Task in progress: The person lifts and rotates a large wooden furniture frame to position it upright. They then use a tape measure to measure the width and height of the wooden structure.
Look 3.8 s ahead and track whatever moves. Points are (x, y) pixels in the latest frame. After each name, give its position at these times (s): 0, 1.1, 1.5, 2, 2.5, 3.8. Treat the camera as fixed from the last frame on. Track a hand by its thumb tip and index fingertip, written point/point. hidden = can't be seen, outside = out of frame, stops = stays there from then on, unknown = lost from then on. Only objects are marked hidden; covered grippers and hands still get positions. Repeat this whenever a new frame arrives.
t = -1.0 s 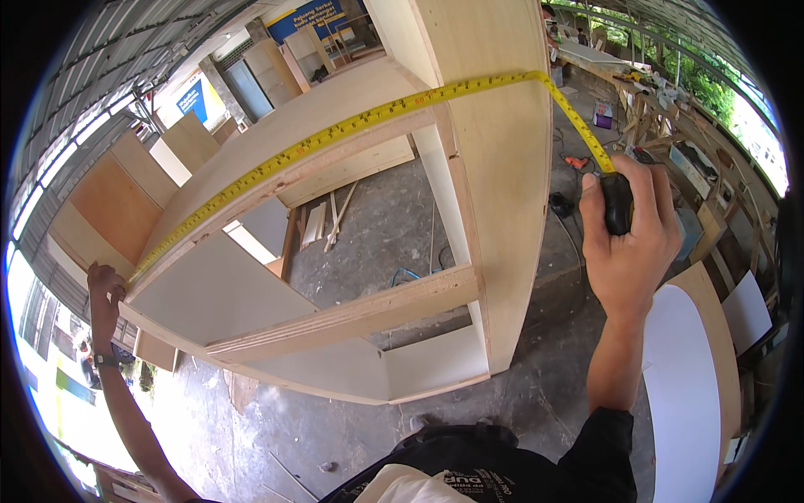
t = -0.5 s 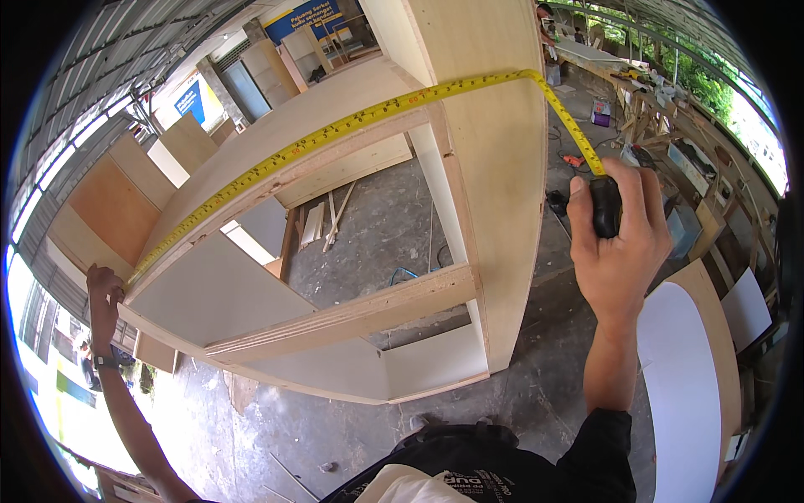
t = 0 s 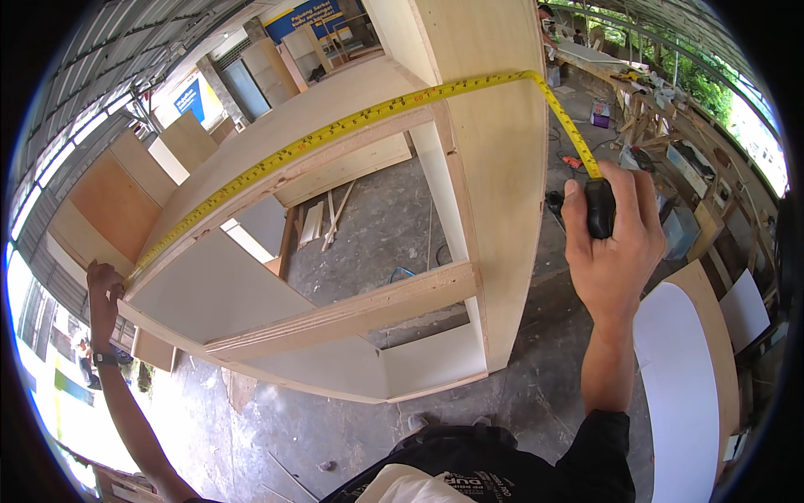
black tape measure with yellow blade: (599, 207) (580, 224) (478, 258) (202, 149) (220, 208) (123, 144)
left hand: (116, 288)/(114, 281) (120, 286)/(122, 283) (114, 276)/(114, 269) (123, 291)/(122, 292) (124, 287)/(126, 292) (36, 221)/(42, 217)
right hand: (579, 190)/(600, 167) (591, 182)/(607, 168) (620, 150)/(635, 129) (158, 173)/(158, 151) (178, 226)/(171, 201) (113, 142)/(121, 107)

